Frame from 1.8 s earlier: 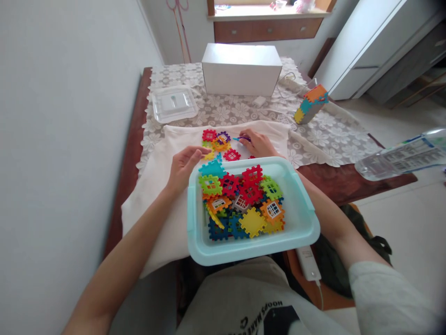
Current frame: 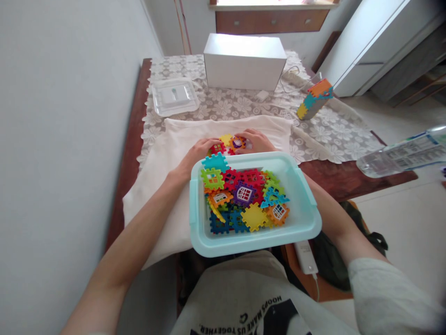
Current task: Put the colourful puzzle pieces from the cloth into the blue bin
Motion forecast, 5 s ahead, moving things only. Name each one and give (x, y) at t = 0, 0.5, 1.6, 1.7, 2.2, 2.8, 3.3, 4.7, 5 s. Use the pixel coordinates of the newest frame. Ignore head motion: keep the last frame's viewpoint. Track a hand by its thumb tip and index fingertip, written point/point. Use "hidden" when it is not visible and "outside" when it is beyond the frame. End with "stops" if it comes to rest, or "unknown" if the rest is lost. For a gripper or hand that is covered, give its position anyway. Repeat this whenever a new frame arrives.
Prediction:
orange and purple puzzle pieces: (238, 142) (239, 144) (243, 132) (247, 122) (271, 189) stops
red and green puzzle pieces: (217, 148) (214, 148) (214, 146) (215, 141) (214, 158) (217, 191) stops
red and teal puzzle pieces: hidden hidden hidden hidden hidden hidden hidden (254, 148) (244, 147)
left hand: (218, 157)/(223, 145) (216, 155)/(219, 146) (216, 155)/(213, 145) (219, 149)/(209, 141) (207, 153)/(222, 151) (224, 167)/(231, 163) (219, 162)/(227, 155) (212, 151)/(217, 146) (217, 155)/(218, 145)
right hand: (235, 152)/(232, 139) (235, 150)/(234, 141) (239, 138)/(242, 132) (252, 127)/(250, 124) (298, 160)/(270, 161) (240, 164)/(226, 151) (239, 163)/(227, 149) (250, 156)/(243, 140) (239, 150)/(235, 143)

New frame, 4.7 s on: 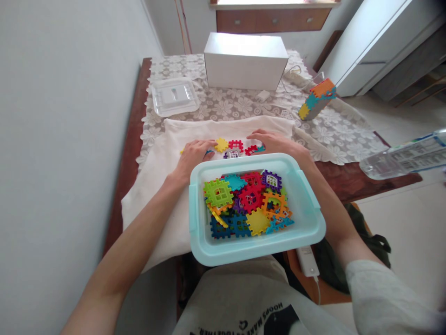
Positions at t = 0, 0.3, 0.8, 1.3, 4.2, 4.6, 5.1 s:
red and teal puzzle pieces: (255, 149) (245, 148) (236, 150) hidden (239, 143) (239, 143) (250, 128)
teal triangle and yellow pieces: (207, 152) (210, 153) (210, 153) (209, 151) (218, 152) (217, 150) (219, 154)
purple window puzzle piece: (233, 154) (233, 154) (233, 154) (233, 149) hidden hidden (235, 143)
right hand: (251, 156)/(244, 141) (240, 151)/(236, 143) (235, 163)/(223, 147) (236, 150)/(226, 140) (237, 147)/(232, 140) (239, 150)/(234, 138) (257, 132)/(248, 128)

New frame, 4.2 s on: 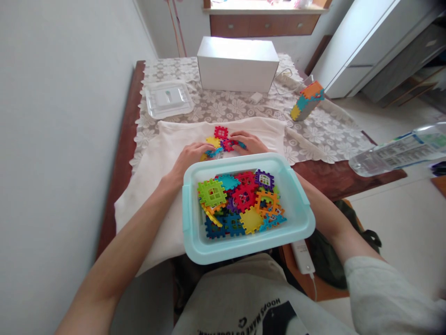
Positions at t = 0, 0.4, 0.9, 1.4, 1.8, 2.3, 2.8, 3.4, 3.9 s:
red and teal puzzle pieces: (233, 144) (233, 144) (242, 129) (263, 169) stops
teal triangle and yellow pieces: (211, 154) (211, 152) (212, 155) (208, 154) (203, 154) (203, 150) (216, 179) (225, 179) (225, 179)
purple window puzzle piece: hidden hidden (228, 144) (228, 144) (227, 146) (240, 146) (275, 161) (269, 187) (269, 187)
red and yellow puzzle pieces: (217, 137) (217, 137) (217, 137) (217, 137) (217, 137) (217, 137) (217, 137) (226, 143) (230, 146)
left hand: (212, 160)/(217, 153) (209, 159)/(212, 148) (212, 158)/(214, 155) (213, 159)/(208, 155) (204, 161)/(206, 155) (208, 156)/(200, 152) (201, 185)/(211, 174) (214, 162)/(218, 153) (212, 161)/(216, 153)
right hand: (230, 148)/(226, 142) (232, 151)/(228, 140) (248, 133)/(240, 129) (285, 132)/(253, 145) (228, 161)/(222, 155) (233, 153)/(234, 146) (309, 144)/(270, 150) (228, 151)/(224, 139) (229, 152)/(229, 141)

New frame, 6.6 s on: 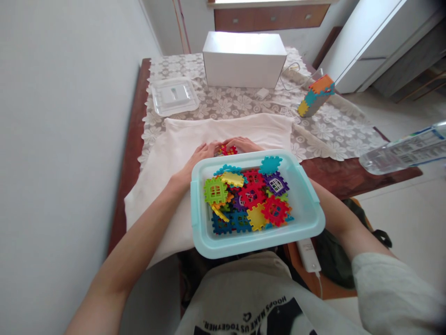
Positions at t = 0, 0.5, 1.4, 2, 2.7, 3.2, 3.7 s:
light blue plastic bin: (256, 203) (256, 203) (256, 203) (256, 203) (255, 189) (240, 141) (254, 149)
red and yellow puzzle pieces: (227, 150) (232, 149) (237, 143) (267, 198) stops
white window puzzle piece: (219, 151) (221, 152) (218, 151) (213, 132) (251, 175) stops
right hand: (231, 162)/(225, 153) (234, 160)/(232, 149) (237, 151)/(239, 140) (297, 168)/(274, 162) (266, 149)/(257, 139) (283, 104)/(260, 108) (277, 118)/(275, 116)

